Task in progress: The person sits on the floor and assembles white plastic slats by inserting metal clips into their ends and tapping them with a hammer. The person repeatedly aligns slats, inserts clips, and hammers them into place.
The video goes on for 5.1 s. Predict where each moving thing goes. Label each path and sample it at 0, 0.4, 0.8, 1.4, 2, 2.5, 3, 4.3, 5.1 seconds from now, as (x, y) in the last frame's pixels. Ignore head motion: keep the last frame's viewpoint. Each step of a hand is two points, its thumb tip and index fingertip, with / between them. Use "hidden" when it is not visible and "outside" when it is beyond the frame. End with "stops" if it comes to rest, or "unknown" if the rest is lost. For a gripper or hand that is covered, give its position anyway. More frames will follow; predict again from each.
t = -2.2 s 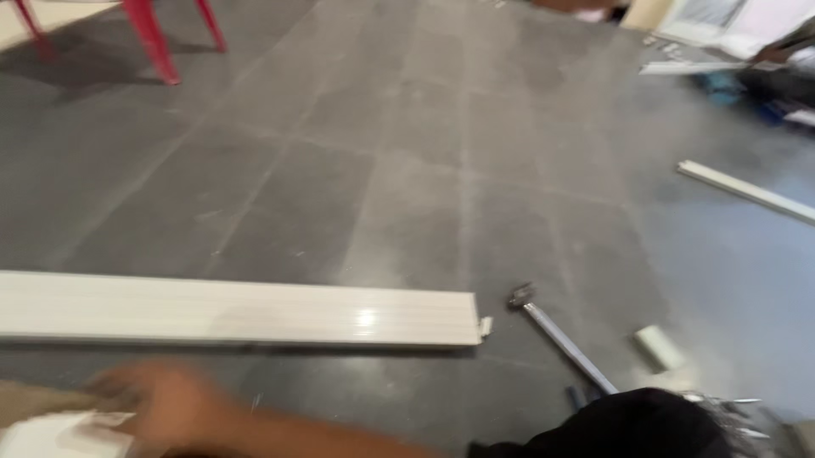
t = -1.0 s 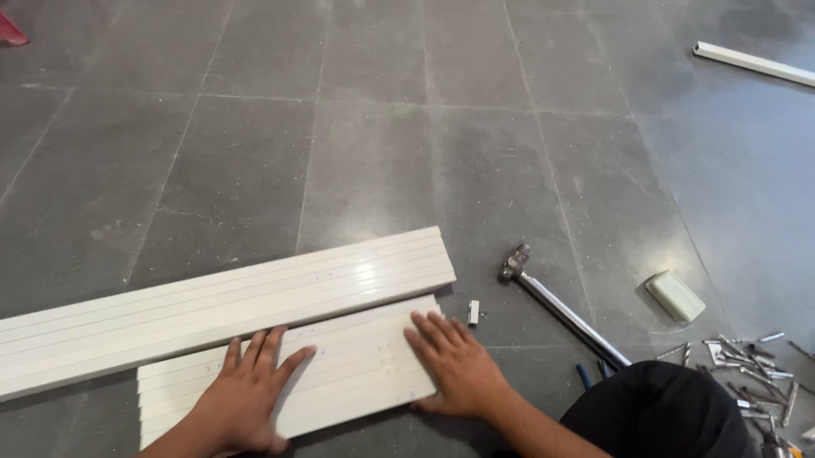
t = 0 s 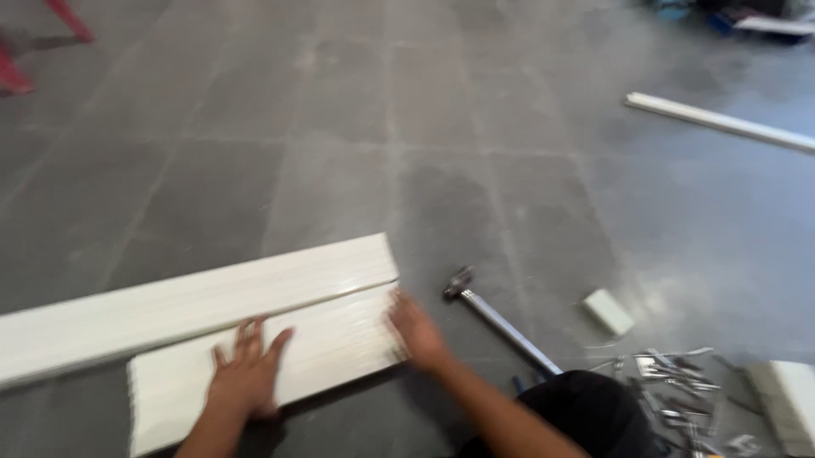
short white mitred slat: hidden hidden hidden hidden hidden hidden (267, 417) (257, 433) (258, 433)
small metal clip: (417, 330) (417, 330) (417, 330) (417, 330) (424, 340) (387, 378) (382, 368) (400, 381) (400, 380)
left hand: (268, 419)/(286, 331) (304, 423)/(281, 332) (312, 415)/(279, 329) (309, 417)/(280, 331) (315, 427)/(287, 336) (399, 388)/(389, 360) (384, 378)/(376, 361) (397, 395)/(390, 380) (398, 396)/(392, 380)
right hand: (389, 316)/(390, 296) (414, 293)/(405, 288) (403, 290)/(396, 284) (419, 289)/(416, 279) (423, 348)/(422, 324) (410, 383)/(398, 352) (412, 348)/(413, 343) (419, 364)/(412, 366) (470, 332)/(482, 311)

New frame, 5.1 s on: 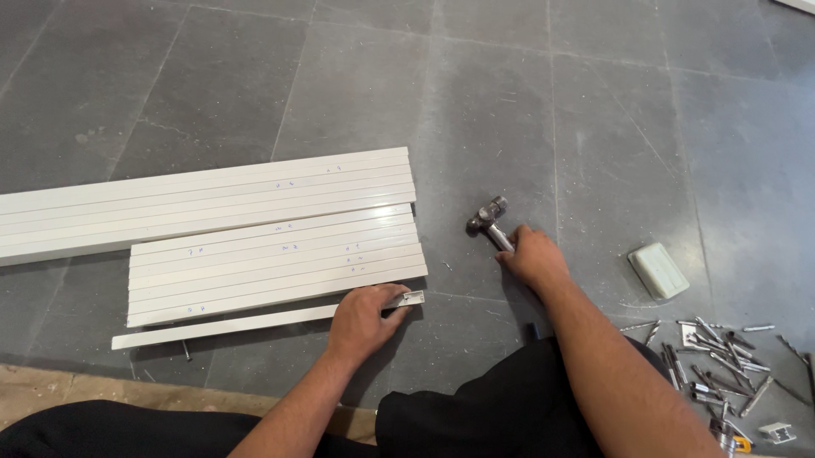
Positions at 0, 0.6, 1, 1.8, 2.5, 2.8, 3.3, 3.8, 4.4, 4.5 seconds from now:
small metal clip: (409, 298) (408, 296) (409, 295) (408, 294) (406, 279) (409, 281) (410, 281) (412, 278) stops
ball-peen hammer: (516, 257) (492, 279) (490, 285) (469, 263) (456, 270) (452, 271) (457, 271) (461, 268) (468, 275) (471, 275)
left hand: (408, 309)/(405, 292) (406, 307)/(404, 289) (404, 307)/(400, 286) (405, 305)/(401, 285) (402, 293)/(394, 274) (406, 294)/(399, 275) (407, 293)/(403, 275) (408, 289)/(399, 272) stops
right hand: (498, 256)/(515, 236) (453, 283)/(470, 278) (443, 296)/(467, 291) (440, 264)/(457, 264) (425, 279)/(434, 263) (425, 280)/(433, 265) (429, 279)/(434, 262) (440, 277)/(437, 257) (456, 293)/(439, 268) (456, 293)/(442, 271)

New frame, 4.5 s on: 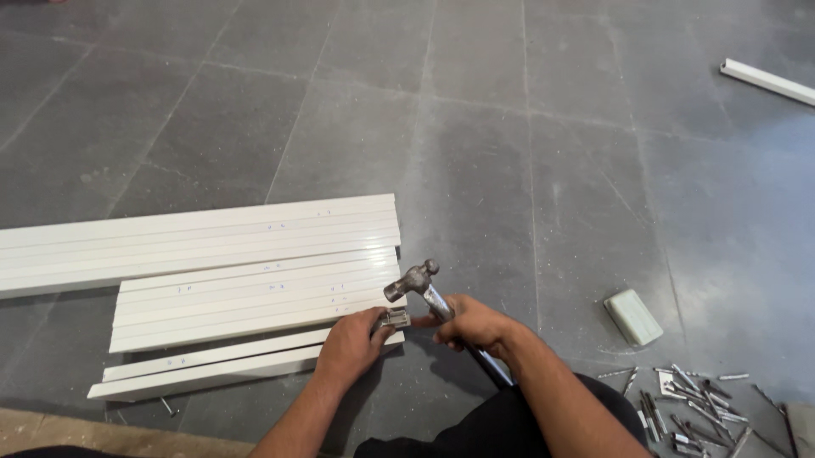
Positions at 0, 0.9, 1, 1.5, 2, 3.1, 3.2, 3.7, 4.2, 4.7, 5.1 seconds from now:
short white mitred slat: (251, 347) (272, 344) (272, 343) (255, 347) stops
ball-peen hammer: (453, 322) (447, 317) (447, 316) (455, 304) (454, 309) (471, 296) stops
right hand: (440, 339)/(427, 316) (440, 330)/(429, 307) (440, 330)/(430, 307) (435, 309)/(442, 291) (416, 318)/(439, 295) (441, 281)/(456, 281) (444, 279)/(461, 281) (438, 281)/(454, 284) stops

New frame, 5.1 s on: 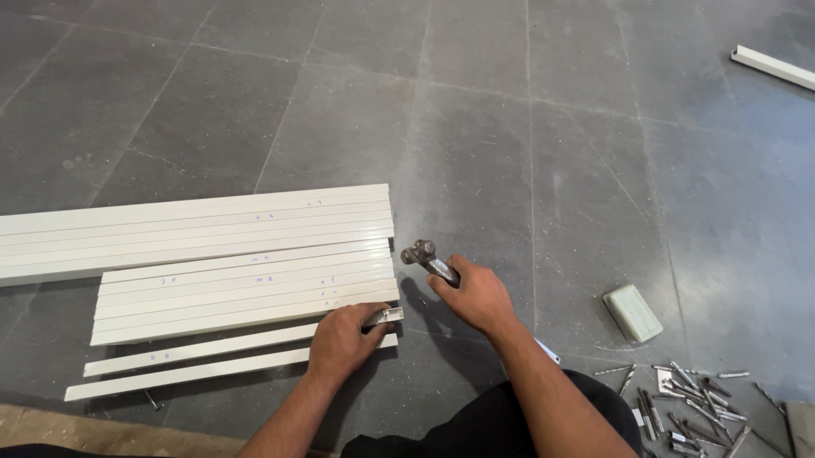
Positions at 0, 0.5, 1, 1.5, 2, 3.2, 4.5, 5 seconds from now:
short white mitred slat: (239, 342) (237, 339) (238, 340) (239, 339) (241, 338) (250, 357) stops
ball-peen hammer: (467, 290) (470, 321) (463, 318) (469, 321) (468, 321) (467, 280) (463, 284) (461, 285)
left hand: (389, 327)/(382, 307) (388, 326)/(382, 306) (389, 326)/(381, 307) (388, 325)/(381, 303) (391, 326)/(384, 306) (375, 319)/(368, 300) (378, 326)/(370, 307) (385, 331)/(377, 310)
right hand: (432, 279)/(449, 281) (419, 313)/(443, 311) (412, 316)/(437, 312) (412, 321)/(436, 315) (415, 317)/(435, 310) (428, 259)/(444, 269) (422, 267)/(440, 279) (420, 267)/(439, 280)

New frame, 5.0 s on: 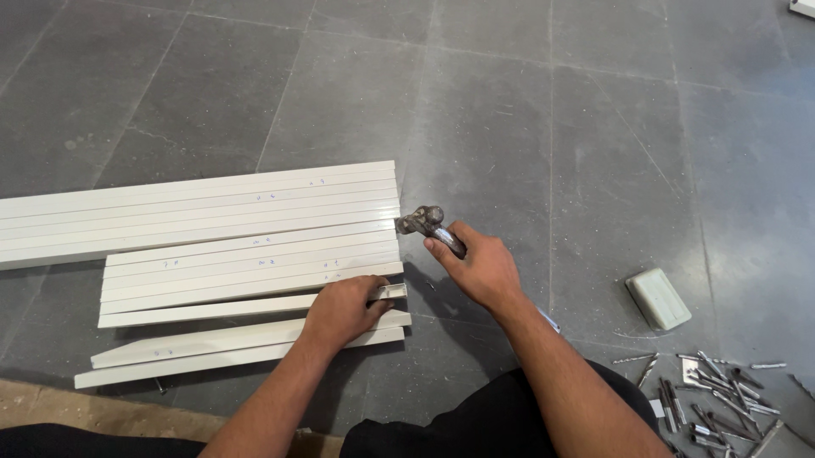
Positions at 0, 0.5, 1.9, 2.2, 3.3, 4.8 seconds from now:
ball-peen hammer: (471, 261) (474, 261) (450, 277) (448, 279) (457, 269) (470, 290)
right hand: (427, 243)/(448, 255) (430, 243)/(450, 255) (404, 287)/(427, 267) (400, 290)/(422, 267) (411, 273)/(437, 264) (419, 288)/(443, 280)

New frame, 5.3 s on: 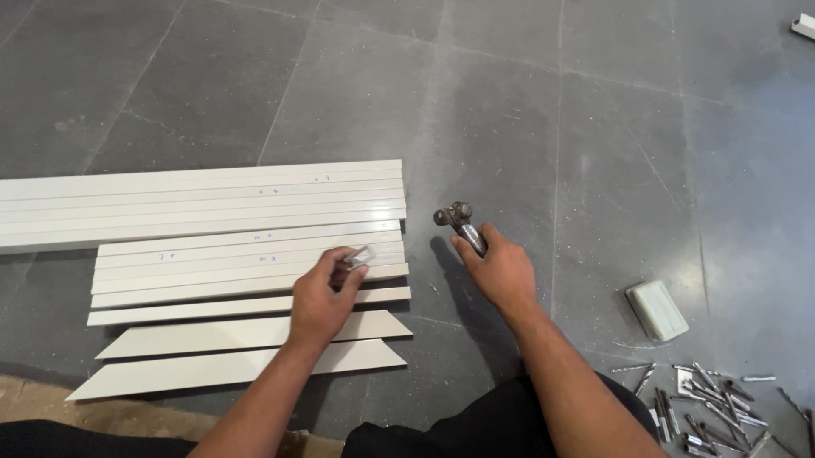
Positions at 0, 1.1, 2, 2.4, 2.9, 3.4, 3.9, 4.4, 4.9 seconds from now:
short white mitred slat: (237, 369) (262, 331) (272, 316) (283, 314) (275, 311) (248, 302) (242, 311) stops
short white mitred slat: (253, 333) (258, 306) (267, 302) (270, 291) (266, 287) hidden hidden hidden hidden
small metal clip: (359, 257) (295, 295) (303, 287) (301, 283) (287, 263) (300, 278) (296, 275) (299, 277) (327, 295)
ball-peen hammer: (490, 258) (501, 272) stops
left hand: (366, 272)/(356, 254) (291, 312)/(282, 294) (294, 297)/(287, 286) (283, 289)/(286, 278) (283, 276)/(278, 257) (297, 290)/(291, 273) (296, 287)/(289, 274) (302, 290)/(295, 274) (332, 313)/(324, 271)
right hand: (456, 242)/(477, 243) (335, 340)/(329, 298) (345, 306)/(344, 284) (336, 314)/(336, 289) (346, 314)/(331, 297) (388, 263)/(393, 253) (418, 257)/(422, 240) (412, 256)/(426, 234) (350, 289)/(355, 273)

